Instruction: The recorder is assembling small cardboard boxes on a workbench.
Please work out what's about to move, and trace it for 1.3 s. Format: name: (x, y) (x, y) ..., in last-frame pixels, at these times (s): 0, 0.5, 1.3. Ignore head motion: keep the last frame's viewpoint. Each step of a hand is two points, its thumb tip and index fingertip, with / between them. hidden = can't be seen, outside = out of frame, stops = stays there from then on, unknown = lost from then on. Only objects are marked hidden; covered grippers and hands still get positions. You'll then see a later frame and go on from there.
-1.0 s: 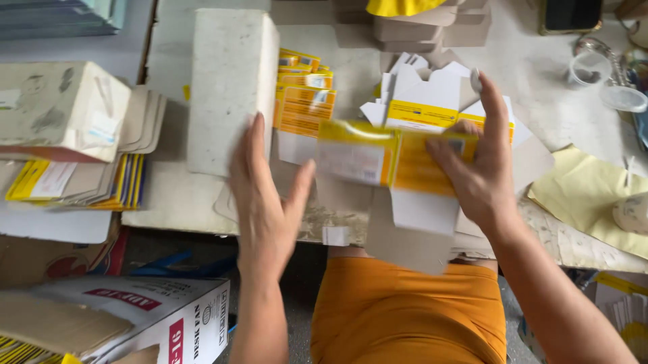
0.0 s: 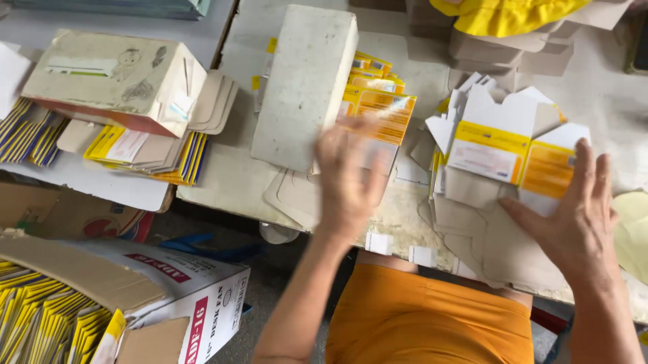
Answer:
yellow, orange and white flat carton: (518, 167) (528, 231) (524, 247)
left hand: (388, 153)/(372, 120) (507, 215)/(503, 186) (489, 229)/(484, 175)
right hand: (511, 205)/(592, 141) (556, 291)/(633, 193) (596, 261)/outside

